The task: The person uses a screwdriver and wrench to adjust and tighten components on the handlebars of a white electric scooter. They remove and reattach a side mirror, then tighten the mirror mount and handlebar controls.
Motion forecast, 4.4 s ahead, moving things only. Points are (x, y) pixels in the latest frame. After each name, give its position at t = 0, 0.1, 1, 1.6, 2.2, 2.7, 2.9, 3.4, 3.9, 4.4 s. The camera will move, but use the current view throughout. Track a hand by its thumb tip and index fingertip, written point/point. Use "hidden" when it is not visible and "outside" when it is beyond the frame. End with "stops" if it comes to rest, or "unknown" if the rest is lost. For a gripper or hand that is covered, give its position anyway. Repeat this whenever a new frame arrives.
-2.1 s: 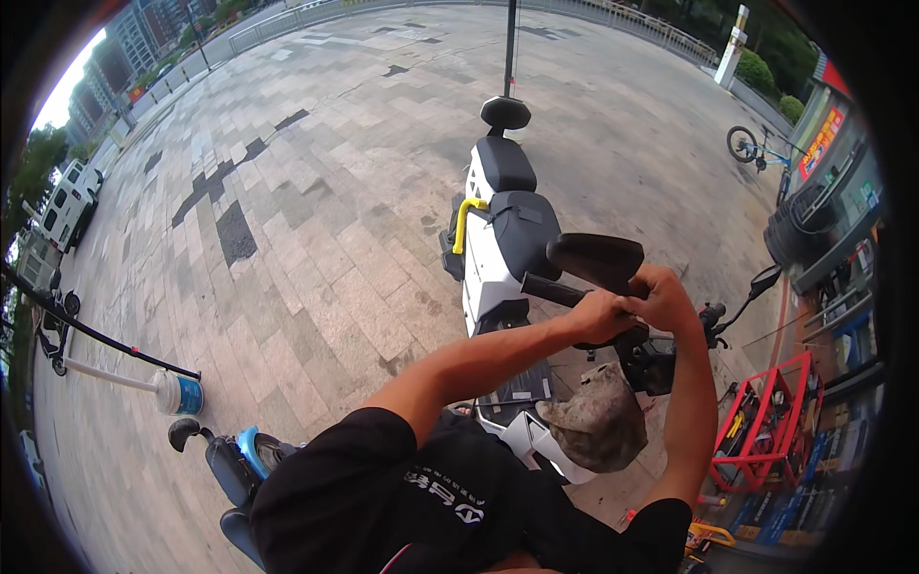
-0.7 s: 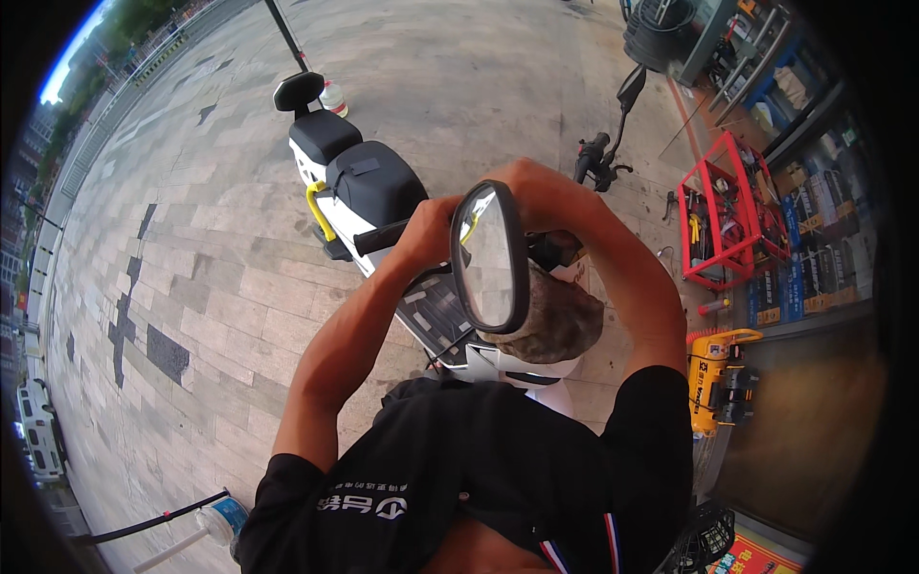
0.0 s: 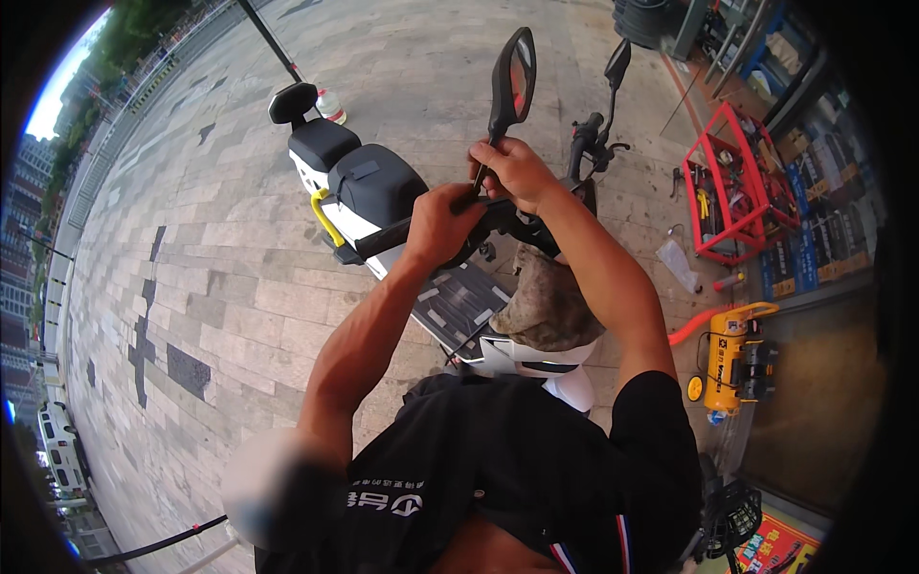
black side mirror with stem: (511, 86) (517, 87) (540, 241) (449, 83) (551, 233) (399, 98) (535, 92) (581, 115) (597, 133) (585, 137)
left hand: (480, 211)/(472, 196) (481, 205)/(474, 190) (474, 215)/(475, 198) (472, 209)/(470, 202) (466, 217)/(474, 199) (484, 210)/(475, 205) (484, 214)/(477, 205) (476, 233)/(472, 198) (460, 228)/(461, 196) (362, 289)/(365, 273)
right hand: (466, 147)/(464, 159) (474, 149)/(468, 161) (483, 215)/(481, 199) (443, 139)/(444, 147) (491, 219)/(479, 200) (406, 151)/(403, 149) (481, 133)/(473, 136) (541, 154)/(513, 151) (532, 159)/(523, 158) (562, 138)/(550, 160)

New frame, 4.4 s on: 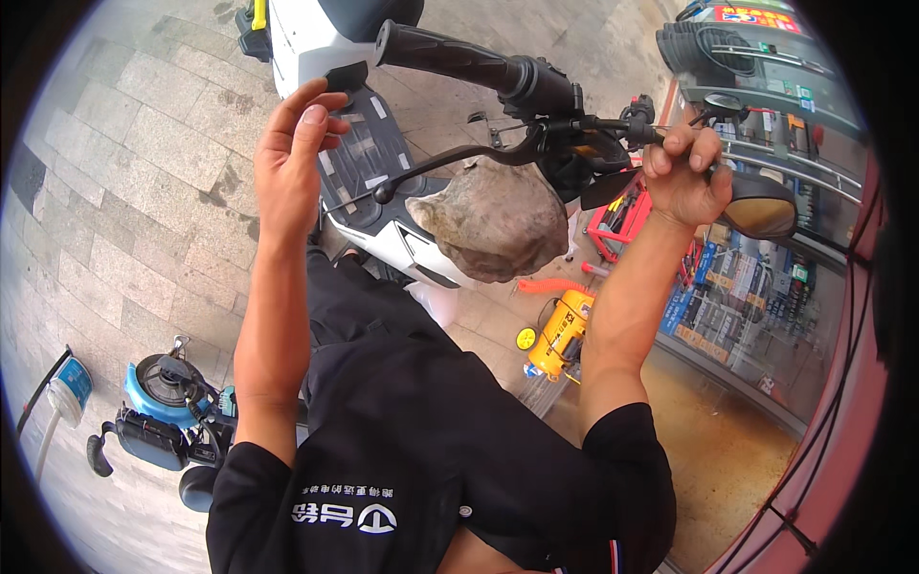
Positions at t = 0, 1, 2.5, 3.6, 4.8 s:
black side mirror with stem: (755, 207) (752, 287) (753, 134) (741, 267) outside
left hand: (311, 106)/(324, 81) (388, 48)/(404, 27) (407, 51)/(411, 29) (365, 41)/(380, 24) (360, 55)/(375, 37)
right hand: (735, 175)/(701, 167) (716, 210)/(693, 173) (746, 128)/(730, 110) (673, 182)/(680, 174) (598, 23)/(558, 23)

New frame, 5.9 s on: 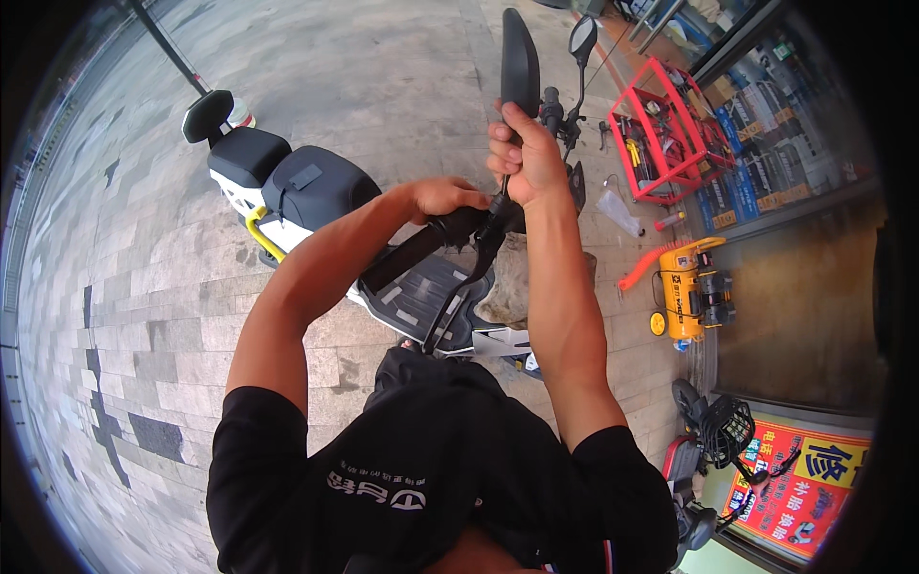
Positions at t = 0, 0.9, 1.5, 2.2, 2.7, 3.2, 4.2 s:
black side mirror with stem: (518, 67) (579, 325) (409, 93) (653, 269) (473, 283) (405, 96) (649, 273)
right hand: (513, 106)/(508, 116) (531, 277)/(536, 237) (428, 161)/(430, 144) (556, 230)/(588, 211) (484, 264)/(442, 239) (418, 168)/(429, 152) (560, 222)/(579, 220)

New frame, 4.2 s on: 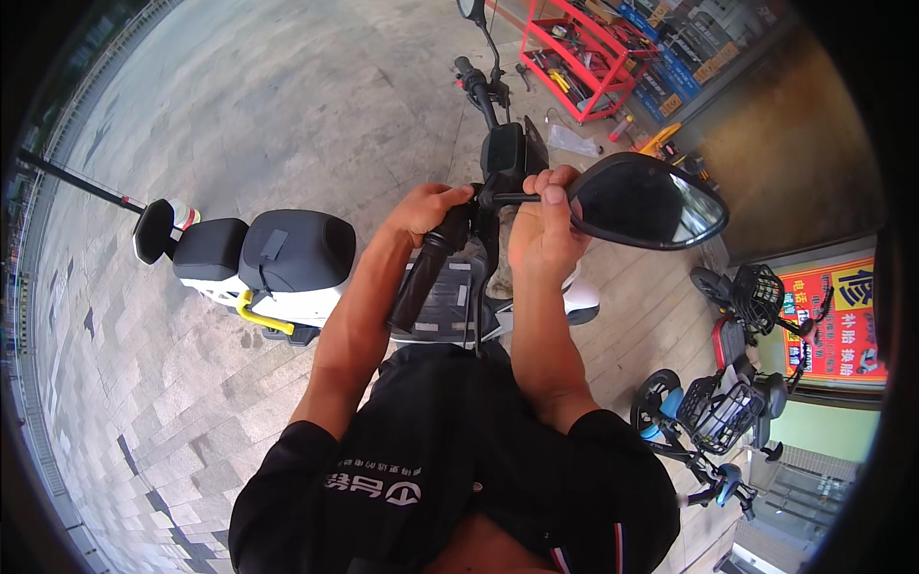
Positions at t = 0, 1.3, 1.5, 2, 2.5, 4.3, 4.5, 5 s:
black side mirror with stem: (645, 202) (520, 64) (577, 89) (649, 179) (576, 284) (632, 127) (629, 130) (640, 252)
right hand: (545, 189)/(561, 180) (494, 94)/(499, 103) (530, 109)/(535, 121) (570, 157)/(566, 172) (489, 265)/(477, 225) (569, 122)/(570, 135) (588, 140)/(571, 146) (553, 215)/(549, 201)

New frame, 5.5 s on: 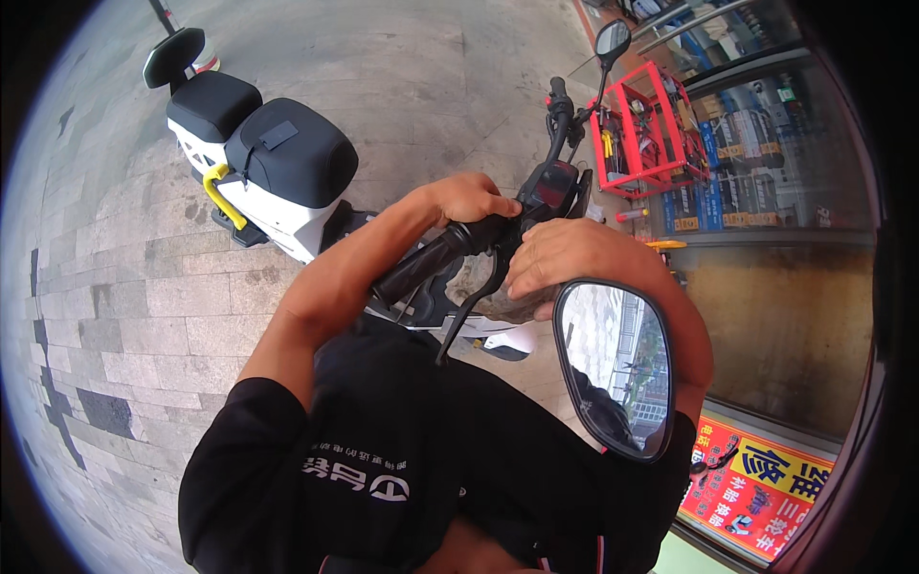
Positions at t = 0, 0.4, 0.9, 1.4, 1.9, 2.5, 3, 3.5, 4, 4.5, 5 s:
black side mirror with stem: (615, 367) (473, 240) (534, 66) (662, 175) (672, 181) (620, 363) (620, 369) (580, 349) (565, 276) (550, 233) (521, 84)
left hand: (521, 207)/(504, 220) (501, 222)/(511, 211) (519, 212)/(513, 219) (521, 209)/(507, 222) (521, 209)/(506, 225) (518, 206)/(504, 220) (523, 210)/(506, 224) (523, 210)/(504, 219) (521, 214)/(509, 217) (534, 218)/(546, 202) (527, 214)/(517, 214)
right hand: (545, 314)/(523, 292) (490, 278)/(456, 229) (552, 134)/(494, 131) (629, 177)/(616, 182) (663, 220)/(638, 194) (559, 279)/(594, 273) (542, 300)/(547, 285) (507, 264)/(528, 256) (515, 239)/(493, 216) (498, 245)/(488, 191) (482, 145)/(502, 119)

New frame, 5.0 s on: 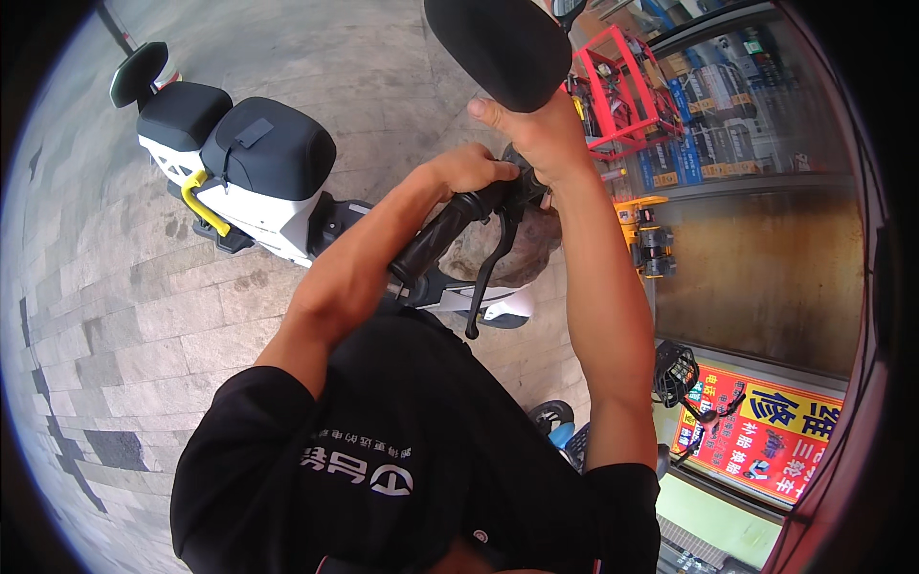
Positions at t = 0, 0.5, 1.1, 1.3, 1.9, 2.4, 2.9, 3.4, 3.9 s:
black side mirror with stem: (501, 46) (495, 33) (511, 33) (512, 35) (529, 47) (525, 52) (511, 43) (446, 42) (399, 144)
left hand: (516, 175)/(504, 177) (500, 177)/(498, 175) (496, 173)/(488, 185) (500, 173)/(495, 181) (508, 176)/(498, 187) (499, 170)/(488, 162) (509, 205)/(509, 188) (505, 206)/(508, 185) (480, 203)/(478, 167)
right hand: (470, 105)/(485, 82) (503, 104)/(472, 83) (502, 78)/(513, 70) (500, 86)/(518, 72) (511, 87)/(519, 80) (509, 90)/(518, 73) (496, 87)/(499, 77) (467, 129)/(458, 77) (472, 201)/(436, 153)

